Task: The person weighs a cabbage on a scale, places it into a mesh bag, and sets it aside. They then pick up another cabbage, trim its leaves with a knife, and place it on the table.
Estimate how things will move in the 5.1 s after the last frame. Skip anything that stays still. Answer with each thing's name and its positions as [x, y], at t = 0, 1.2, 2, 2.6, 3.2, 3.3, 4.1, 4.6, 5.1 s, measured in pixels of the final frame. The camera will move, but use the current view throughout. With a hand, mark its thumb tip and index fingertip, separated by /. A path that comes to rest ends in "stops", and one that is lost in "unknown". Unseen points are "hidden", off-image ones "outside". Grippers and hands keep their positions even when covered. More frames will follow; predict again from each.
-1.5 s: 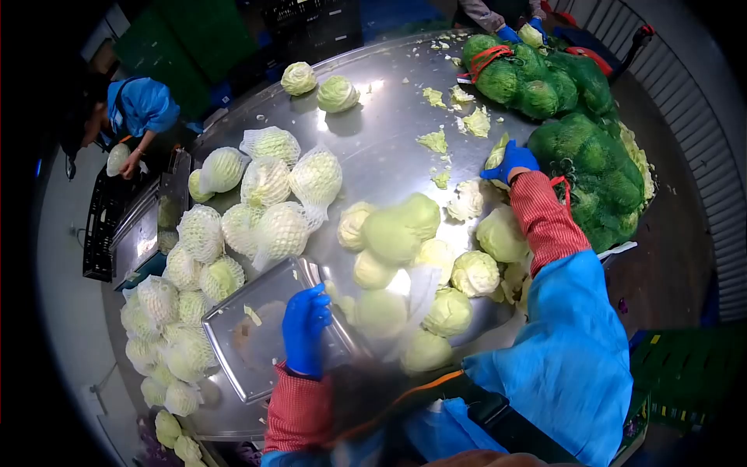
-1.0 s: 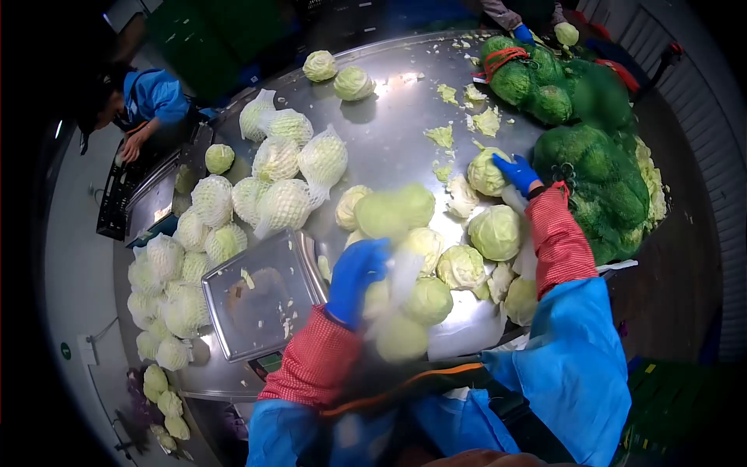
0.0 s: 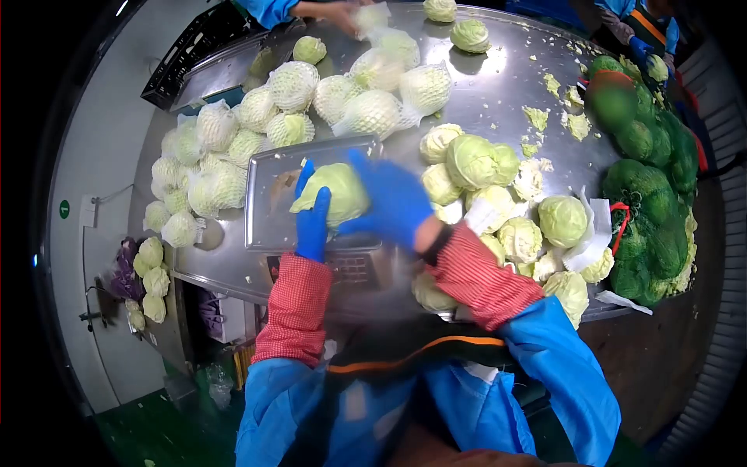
pale green cabbage: [334, 194] [335, 177] [335, 177] [335, 177] [348, 216] [354, 214] [333, 58] [356, 34] [356, 34]
white foam mesh sleeve: [476, 219] [456, 283] [331, 302] [355, 228] [341, 201] [347, 204] [332, 58] [356, 34] [356, 34]
left hand: [327, 189]/[309, 165] [383, 247]/[411, 259] [382, 267]/[382, 250] [322, 244]/[326, 224] [294, 170]/[321, 164] [309, 167]/[326, 159] [327, 63]/[306, 47] [476, 161]/[484, 153] [561, 211]/[543, 181]
right hand: [351, 221]/[363, 152] [410, 223]/[406, 222] [354, 251]/[359, 249] [386, 192]/[379, 198] [366, 176]/[359, 169] [353, 180]/[345, 171] [384, 99]/[417, 70] [551, 213]/[585, 202] [562, 203]/[583, 199]

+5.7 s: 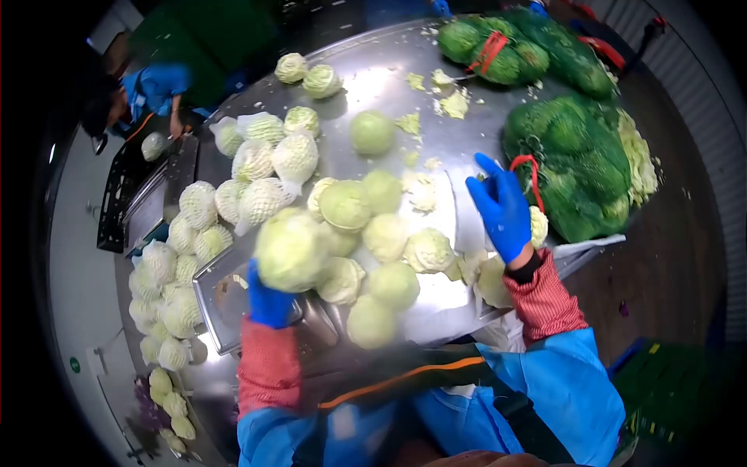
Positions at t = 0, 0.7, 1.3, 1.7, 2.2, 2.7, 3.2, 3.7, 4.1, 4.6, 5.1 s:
round green cabbage: [292, 249] [261, 277] [261, 277] [261, 277] [262, 272] [258, 272] [455, 202] [495, 193] stops
white foam mesh sleeve: [468, 208] [391, 227] [319, 314] [331, 372] [365, 352] [470, 324] [520, 326] [520, 332] [503, 331] [500, 328] [496, 322]
pale ruffled cabbage: [496, 283] [496, 283] [496, 283] [496, 283] [496, 283] [496, 283] [496, 283] [496, 283] [511, 273] [474, 264] [510, 268]
left hand: [252, 256]/[281, 233] [340, 292]/[325, 256] [308, 285]/[314, 273] [316, 314]/[335, 305] [260, 277]/[230, 259] [232, 277]/[242, 259] [436, 184]/[455, 186] [505, 184]/[490, 180] [511, 293]/[496, 245] [454, 258]/[471, 248] [502, 284]/[477, 250]
right hand: [470, 189]/[484, 162] [422, 230]/[423, 234] [330, 316]/[344, 315] [317, 302]/[318, 299] [360, 300]/[357, 304] [503, 268]/[486, 265] [561, 283]/[544, 287] [546, 296]/[542, 285] [532, 284]/[524, 277] [527, 275]/[511, 258] [537, 267]/[525, 262]

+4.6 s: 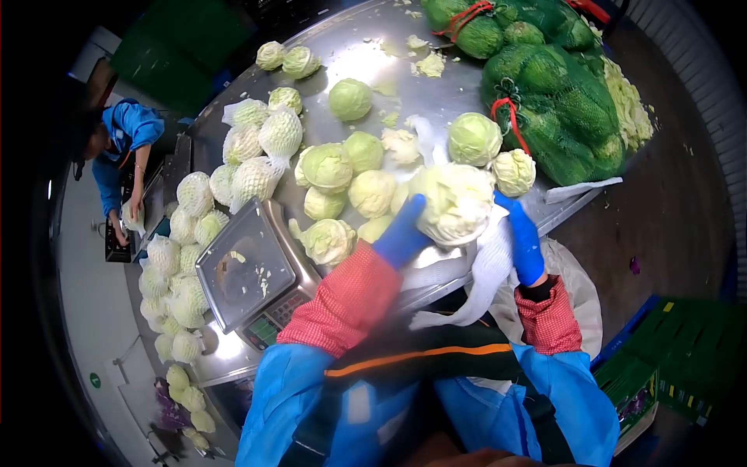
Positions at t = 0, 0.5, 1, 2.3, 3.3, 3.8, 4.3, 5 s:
white foam mesh sleeve: [488, 269] [492, 272] [470, 258] [393, 272] [411, 274] [408, 263] [403, 277] [421, 281]
pale ruffled cabbage: [453, 203] [500, 213] [505, 219] stops
small whitish cabbage: [329, 242] [329, 242] [329, 242] [282, 251] [242, 255] stops
light green cabbage: [328, 167] [328, 167] [328, 167] [328, 167] [340, 162] [420, 163] [443, 182] [443, 182]
light green cabbage: [362, 152] [362, 152] [362, 152] [362, 152] [367, 148] [382, 148] [378, 153] [378, 153]
left hand: [429, 197]/[450, 190] [489, 227]/[463, 197] [414, 245]/[419, 230] [256, 256]/[261, 241] [344, 165]/[310, 149] [374, 173]/[348, 143] [337, 202]/[311, 183] [325, 160]/[296, 152]
right hand: [511, 210]/[492, 195] [528, 210]/[516, 209] [456, 215]/[465, 183] [359, 215]/[354, 211] [380, 233]/[375, 237] [380, 229]/[374, 233] [369, 239]/[364, 244] [388, 242]/[387, 249]

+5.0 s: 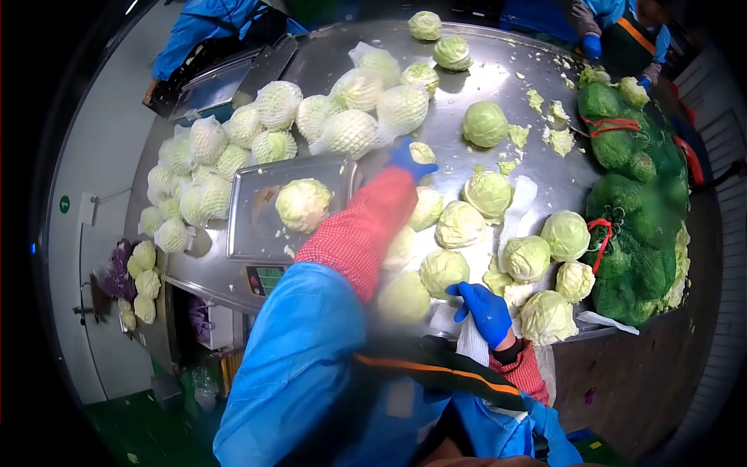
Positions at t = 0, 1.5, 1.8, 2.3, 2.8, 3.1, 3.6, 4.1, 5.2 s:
white foam mesh sleeve: [473, 339] [414, 330] [377, 309] [339, 327] [352, 326] [338, 330] [329, 327] [355, 316] [278, 214]
small pale cabbage: [418, 159] [267, 234] stops
left hand: [437, 167]/[411, 138] [331, 278]/[331, 253] [395, 277]/[405, 267] [375, 277]/[395, 262] [379, 274]/[396, 264] [335, 265]/[368, 261] [350, 294]/[380, 290] [326, 295]/[351, 288] [242, 231]/[239, 229]
right hand: [467, 290]/[456, 292] [435, 253]/[415, 251] [400, 219]/[388, 201] [370, 252]/[370, 247] [377, 265]/[380, 254] [353, 288]/[346, 276] [381, 303]/[364, 296] [392, 291]/[373, 283] [292, 172]/[311, 143]

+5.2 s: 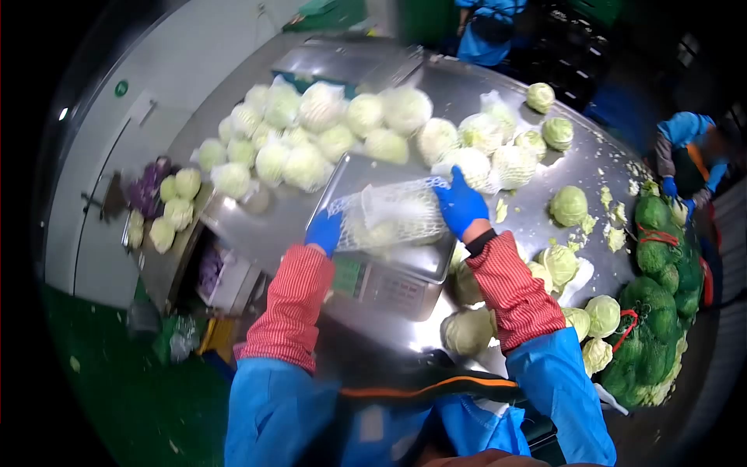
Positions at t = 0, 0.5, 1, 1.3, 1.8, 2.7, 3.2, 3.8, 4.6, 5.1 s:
white foam mesh sleeve: [391, 214] [398, 226] [435, 305] [432, 332] [438, 336] [458, 326] [437, 269] [406, 215] [451, 148] [444, 97]
small whitish cabbage: [414, 217] [422, 225] [455, 309] [448, 336] [459, 339] [469, 344] [469, 263] [428, 214] [468, 156] [449, 100]
small pale cabbage: [371, 229] [370, 233] [395, 297] [393, 324] [400, 330] [403, 332] [405, 270] [379, 202] [435, 128] [431, 85]
left hand: [338, 212]/[328, 208] [362, 200]/[383, 203] [452, 289]/[468, 279] unknown
right hand: [438, 185]/[457, 166] [437, 212]/[426, 203] [482, 283]/[466, 274] [480, 314]/[462, 304] [487, 319]/[473, 310] [551, 276]/[517, 272] [463, 283]/[455, 268] [456, 246]/[456, 243] [487, 151]/[484, 149] [464, 81]/[461, 100]

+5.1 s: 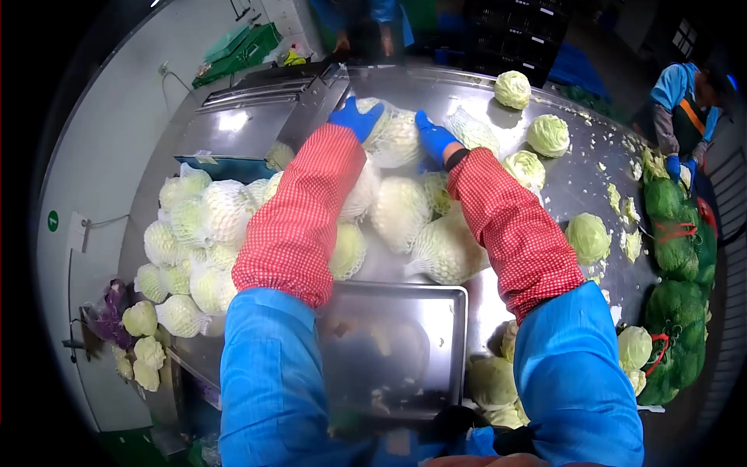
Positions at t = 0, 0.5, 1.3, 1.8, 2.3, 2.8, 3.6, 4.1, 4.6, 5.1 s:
small whitish cabbage: [399, 137] [410, 152] [420, 136] stops
small pale cabbage: [368, 121] [377, 138] [386, 125] stops
smooth green cabbage: [587, 238] [587, 238] [573, 260] [406, 371] [398, 361] [398, 361] [398, 361] [398, 361] [410, 385] [444, 374]
white foam mesh sleeve: [605, 331] [605, 331] [605, 331] [605, 331] [588, 340] [536, 447] outside [421, 406] [410, 380] [444, 367]
left hand: [383, 107]/[350, 96] [389, 120]/[383, 107] [505, 411]/[513, 404] [505, 455]/[509, 448] [541, 449]/[547, 437] [553, 421]/[551, 408] [419, 443]/[438, 425] [381, 423]/[377, 405] [348, 356]/[384, 340] [395, 343]/[436, 338]
right hand: [414, 109]/[416, 135] [457, 191]/[477, 158] [603, 248]/[583, 245] [424, 418]/[451, 335] [598, 307]/[602, 298] [575, 405]/[576, 386] outside [474, 394]/[460, 384] [453, 362]/[430, 348] [475, 350]/[459, 333]

